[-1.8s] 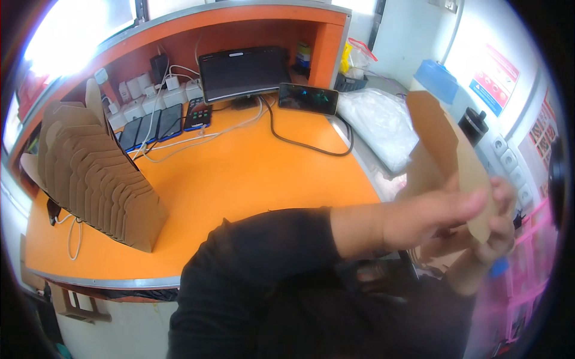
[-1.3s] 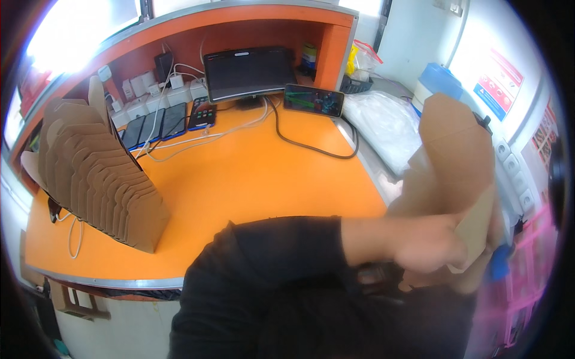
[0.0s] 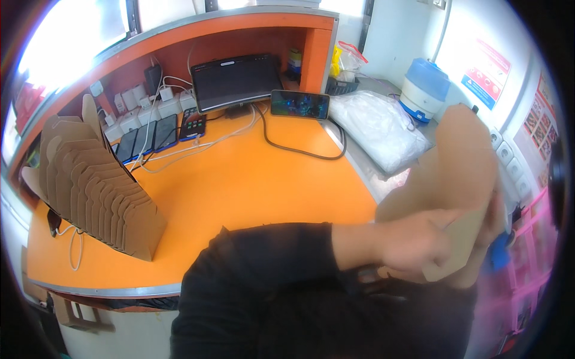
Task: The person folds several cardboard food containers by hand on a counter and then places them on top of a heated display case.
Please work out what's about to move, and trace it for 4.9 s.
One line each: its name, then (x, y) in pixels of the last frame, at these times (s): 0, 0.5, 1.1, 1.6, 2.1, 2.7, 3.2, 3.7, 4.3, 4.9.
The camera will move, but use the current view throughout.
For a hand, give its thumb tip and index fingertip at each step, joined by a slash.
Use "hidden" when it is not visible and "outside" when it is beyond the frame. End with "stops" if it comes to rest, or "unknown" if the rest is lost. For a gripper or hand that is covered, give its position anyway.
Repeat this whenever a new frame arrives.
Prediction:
brown cardboard food container: (451, 188) (457, 208) (434, 195) (434, 149) (438, 157) (426, 156) (441, 197) (444, 246) (459, 249) (454, 259)
left hand: (446, 260)/(475, 216) (438, 261)/(474, 235) (434, 133)/(472, 179) (455, 162)/(464, 169) (444, 158)/(458, 173) (459, 170)/(472, 168) (442, 260)/(464, 243) (423, 260)/(438, 253) (459, 254)/(470, 241) (456, 263)/(474, 242)
right hand: (507, 194)/(487, 151) (504, 211)/(484, 156) (486, 254)/(473, 244) (462, 198)/(471, 200) (469, 196)/(479, 202) (468, 211)/(477, 179) (484, 219)/(467, 161) (488, 215)/(470, 208) (487, 236)/(491, 245) (475, 262)/(486, 250)

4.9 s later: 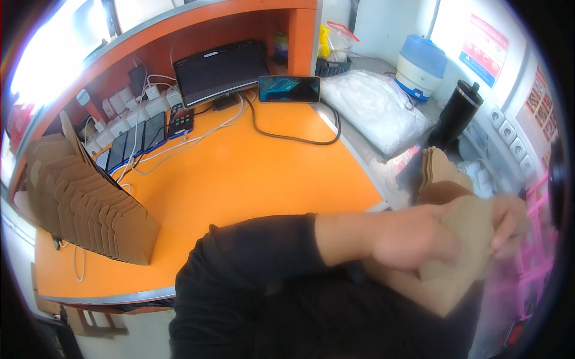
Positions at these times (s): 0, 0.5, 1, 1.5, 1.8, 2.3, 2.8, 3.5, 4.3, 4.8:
brown cardboard food container: (456, 251) (458, 239) (455, 186) (450, 149) (443, 142) (394, 203) (236, 352) hidden (11, 183) (22, 197)
stack of nested cardboard containers: (86, 203) (86, 203) (86, 203) (86, 203) (86, 203) (86, 203) (86, 203) (86, 203) (110, 238) (112, 234)
left hand: (458, 260)/(478, 234) (461, 264)/(478, 237) (458, 168)/(458, 155) (447, 161)/(437, 103) (427, 162)/(381, 81) (331, 244)/(365, 179) (221, 312)/(213, 281) (56, 202)/(48, 181) (76, 273)/(64, 267) (62, 261)/(50, 256)
right hand: (479, 253)/(491, 242) (452, 272)/(455, 160) (466, 220)/(468, 129) (462, 198)/(488, 119) (458, 188)/(477, 111) (462, 237)/(420, 131) (299, 355)/(222, 293) unknown

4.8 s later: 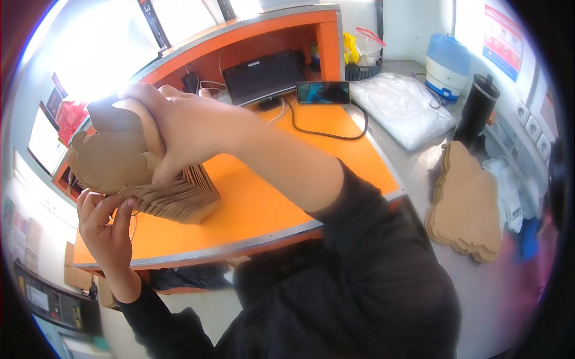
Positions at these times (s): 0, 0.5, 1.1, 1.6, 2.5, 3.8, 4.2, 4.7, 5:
brown cardboard food container: (115, 148) (114, 124) (134, 114) (135, 121) stops
brown cardboard food container: hidden hidden hidden hidden (467, 188) (459, 205) (484, 202) (497, 214) (496, 172)
stack of nested cardboard containers: (172, 193) (158, 180) (164, 168) stops
left hand: (129, 202)/(119, 198) (102, 154)/(86, 117) (100, 128)/(106, 111) (105, 145)/(105, 128) (417, 257)/(433, 244) (463, 199)/(457, 197) (473, 213)/(473, 199) (455, 268)/(520, 152) (452, 238)/(501, 139)
right hand: (163, 181)/(134, 95) (134, 146)/(134, 96) (142, 86)/(139, 91) (144, 104)/(143, 99) (442, 249)/(451, 207) (474, 229)/(477, 206) (524, 187)/(527, 183) (507, 174)/(505, 156) (502, 165)/(485, 144)

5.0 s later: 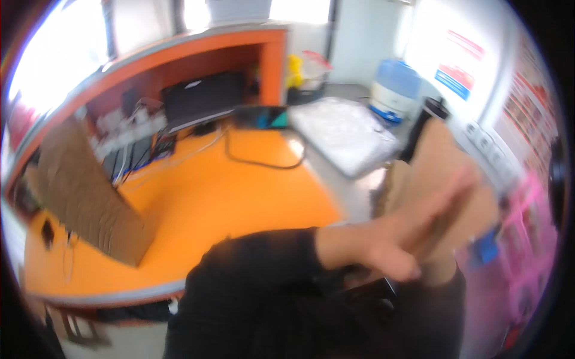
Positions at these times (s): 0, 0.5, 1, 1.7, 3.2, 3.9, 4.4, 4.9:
brown cardboard food container: (445, 197) (401, 207) (396, 201) (420, 195) (415, 177) (410, 207) (402, 215) (408, 213)
left hand: (401, 275)/(452, 165) (388, 186)/(413, 131) (391, 164)/(422, 119) (438, 204)/(447, 188) (385, 168)/(379, 142) (396, 162)/(393, 146) (392, 171)/(389, 157) (398, 175)/(398, 161)
right hand: (449, 187)/(429, 168) (427, 172)/(423, 141) (425, 170)/(405, 150) (456, 165)/(449, 148) (461, 176)/(447, 154) (454, 176)/(451, 154) (456, 215)/(457, 179) (468, 189)/(465, 175)

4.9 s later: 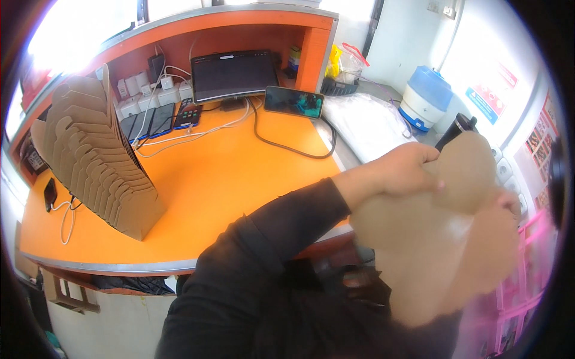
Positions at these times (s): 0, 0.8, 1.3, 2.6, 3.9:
brown cardboard food container: (440, 229) (446, 206) (443, 205) (469, 135) (431, 142)
left hand: (439, 189)/(440, 174) (469, 188)/(469, 201) (460, 187)/(458, 200) (466, 207)/(489, 175) (459, 200)/(467, 193)
right hand: (500, 218)/(498, 204) (487, 197)/(489, 176) (484, 199)/(489, 192) (463, 201)/(449, 176) (464, 197)/(473, 169)

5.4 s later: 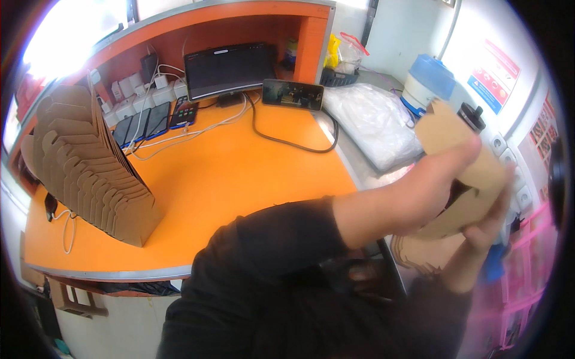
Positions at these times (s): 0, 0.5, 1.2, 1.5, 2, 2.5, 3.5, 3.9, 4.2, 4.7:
brown cardboard food container: (467, 175) (457, 200) (452, 194) (441, 141) (446, 141) (448, 148) (453, 247) (470, 228) (468, 251) (461, 257)
left hand: (474, 143)/(492, 164) (462, 263)/(469, 265) (462, 143)/(477, 170) (472, 161)/(480, 171) (457, 146)/(469, 159) (480, 170)/(494, 179) (457, 252)/(471, 249) (480, 261)/(480, 264) (474, 261)/(478, 263) (463, 287)/(490, 257)
right hand: (476, 235)/(502, 163) (499, 185)/(481, 149) (504, 221)/(492, 220) (471, 199)/(476, 199) (475, 191)/(481, 200) (482, 225)/(486, 175) (498, 210)/(485, 196) (507, 228)/(501, 220) (492, 237)/(493, 230) (478, 290)/(486, 250)

